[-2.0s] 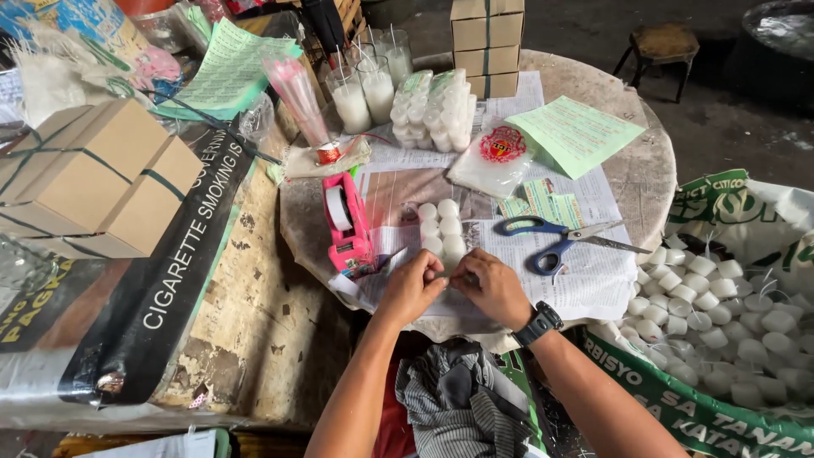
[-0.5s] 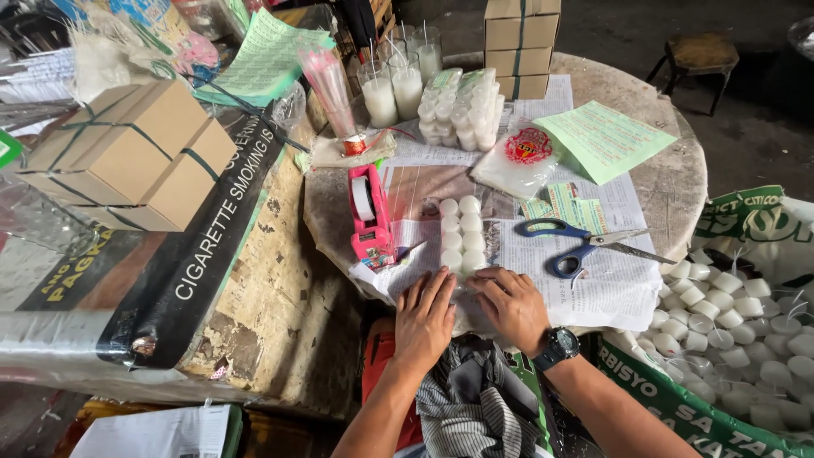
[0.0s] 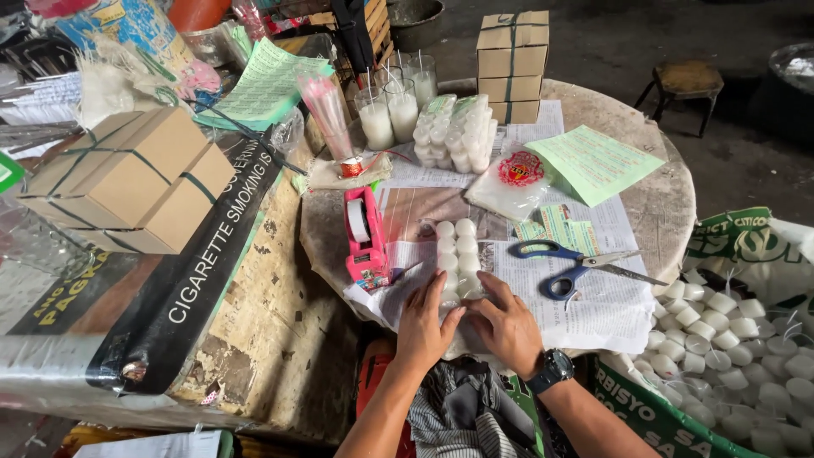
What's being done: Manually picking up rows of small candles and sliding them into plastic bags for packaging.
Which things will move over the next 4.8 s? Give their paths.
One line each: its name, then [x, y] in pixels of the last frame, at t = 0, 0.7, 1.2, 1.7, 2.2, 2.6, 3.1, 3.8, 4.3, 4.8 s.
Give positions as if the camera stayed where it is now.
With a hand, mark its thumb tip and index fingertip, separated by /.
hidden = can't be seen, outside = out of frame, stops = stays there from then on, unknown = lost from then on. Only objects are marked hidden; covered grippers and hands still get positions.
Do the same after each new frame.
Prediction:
left hand: [465, 307]/[446, 273] [461, 311]/[444, 276] [449, 302]/[424, 265] [400, 273]/[397, 254] [361, 238]/[360, 244] [366, 274]/[363, 276] [345, 277]/[344, 276] [452, 307]/[464, 307] [460, 306]/[462, 298] [463, 305]/[460, 288]

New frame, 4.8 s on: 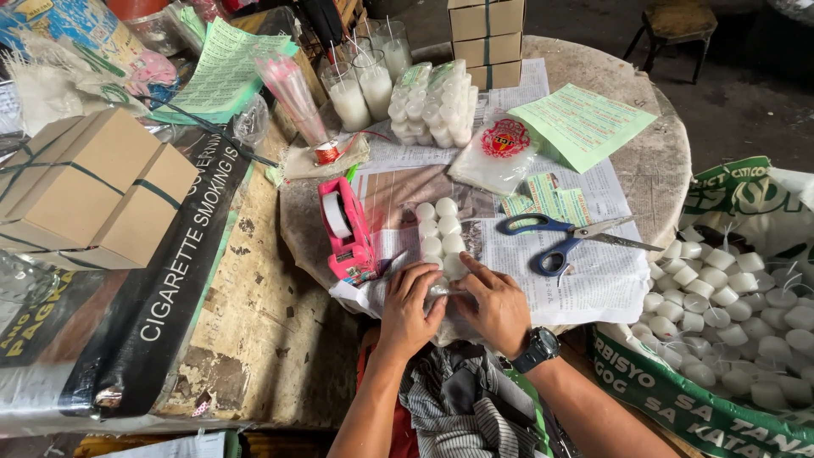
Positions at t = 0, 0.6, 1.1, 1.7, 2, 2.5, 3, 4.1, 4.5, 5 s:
clear plastic pack of small white candles: [441, 242] [439, 240] [436, 239] [435, 240] [435, 244] [433, 239] [435, 232] [453, 225] [450, 230] [439, 232]
left hand: [447, 295]/[442, 277] [445, 280]/[437, 284] [445, 282]/[434, 266] [439, 276]/[434, 274] [417, 286]/[419, 271] [438, 304]/[419, 284] [433, 290]/[420, 285] [447, 275]/[439, 258] [344, 238]/[327, 232] [341, 230]/[342, 237]
right hand: [458, 297]/[462, 290] [458, 297]/[458, 288] [459, 295]/[460, 283] [456, 297]/[457, 291] [458, 293]/[451, 283] [460, 289]/[448, 265] [449, 283]/[449, 263] [453, 279]/[449, 259] [443, 277]/[441, 258] [428, 277]/[423, 258]

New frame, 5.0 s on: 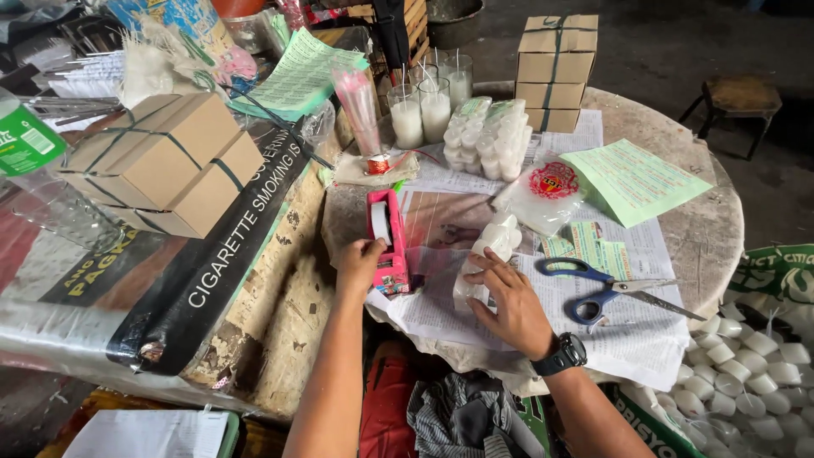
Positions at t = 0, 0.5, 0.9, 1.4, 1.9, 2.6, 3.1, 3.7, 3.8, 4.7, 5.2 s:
left hand: [389, 240]/[386, 247] [395, 291]/[391, 288] [394, 295]/[389, 293] [440, 297]/[452, 298] [455, 284]/[466, 288] [468, 290]/[467, 275] [467, 273]/[464, 276] [471, 278]/[464, 277] [472, 278]/[467, 278] [482, 273]/[469, 283] [461, 267]/[471, 259]

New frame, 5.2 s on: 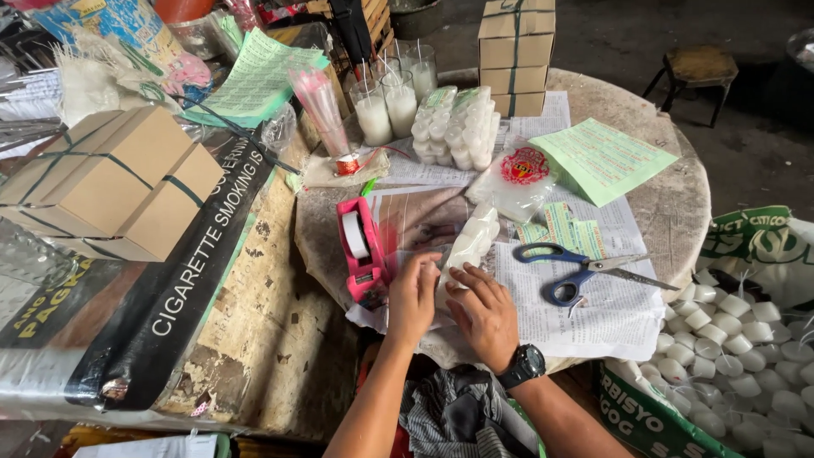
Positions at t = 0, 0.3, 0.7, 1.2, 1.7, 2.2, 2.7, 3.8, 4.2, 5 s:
left hand: [431, 264]/[441, 254] [446, 288]/[439, 272] [460, 318]/[459, 282] [460, 311]/[443, 269] [465, 308]/[451, 281] [459, 289]/[467, 272] [467, 307]/[470, 291] [351, 270]/[341, 276] [354, 272]/[348, 274] [392, 322]/[395, 321]
right hand: [447, 295]/[448, 291] [449, 298]/[450, 293] [487, 267]/[504, 246] [485, 265]/[490, 238] [498, 283]/[491, 249] [479, 320]/[474, 276] [477, 306]/[481, 280] [474, 302]/[477, 282] stops

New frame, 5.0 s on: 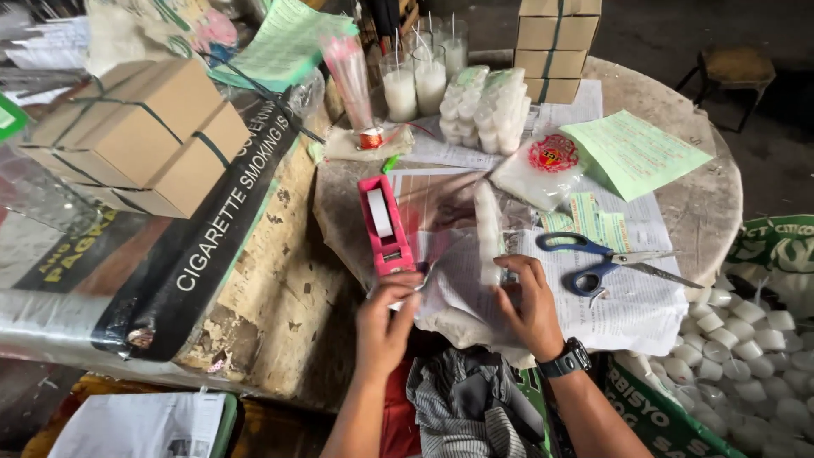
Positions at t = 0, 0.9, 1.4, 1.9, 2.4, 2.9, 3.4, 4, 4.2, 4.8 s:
clear plastic pack of small white candles: [488, 234] [489, 232] [488, 232] [487, 233] [486, 232] [484, 231] [481, 234] [481, 237] [488, 233] [518, 242]
left hand: [417, 296]/[419, 296] [473, 275]/[489, 278] [469, 260]/[481, 259] [478, 253]/[472, 244] [491, 259]/[488, 257] [487, 262]/[485, 261] [495, 256]/[472, 246] [480, 298]/[476, 277] [488, 291]/[489, 272] [497, 274]/[489, 275]
right hand: [499, 285]/[497, 264] [495, 286]/[497, 263] [491, 286]/[497, 267] [488, 286]/[497, 267] [488, 286]/[493, 264] [490, 289]/[491, 269] [489, 291]/[490, 271] [494, 290]/[487, 267] [507, 290]/[500, 265] [555, 282]/[551, 264]

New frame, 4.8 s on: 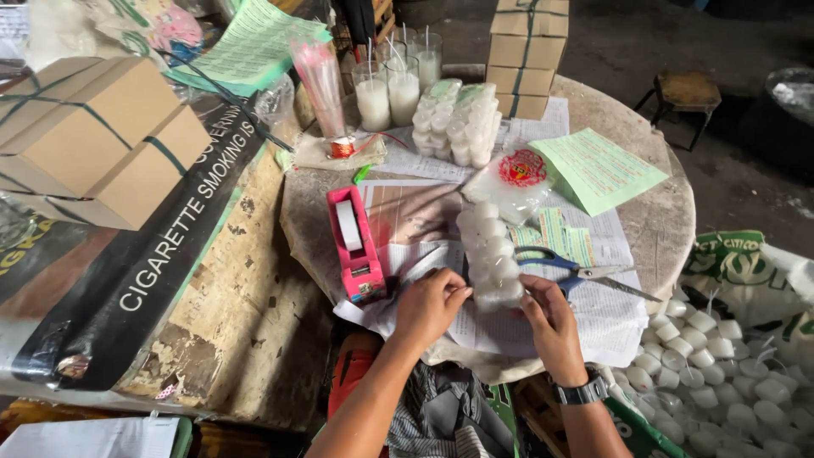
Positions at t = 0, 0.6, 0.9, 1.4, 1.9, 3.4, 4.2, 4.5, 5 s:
clear plastic pack of small white candles: [490, 257] [477, 261] [477, 257] [478, 258] [477, 260] [466, 258] [457, 261] stops
left hand: [469, 290]/[461, 291] [464, 313]/[468, 288] [471, 316]/[470, 286] [464, 308]/[465, 285] [466, 279]/[447, 271] [463, 287]/[456, 259] [459, 307]/[454, 306] [452, 294]/[449, 296] [452, 292]/[445, 295]
right hand: [525, 298]/[522, 279] [504, 313]/[497, 296] [499, 325]/[489, 297] [486, 317]/[484, 280] [493, 277]/[501, 258] [465, 300]/[483, 254] [453, 319]/[458, 290] [452, 316]/[457, 292] [458, 319]/[457, 295]

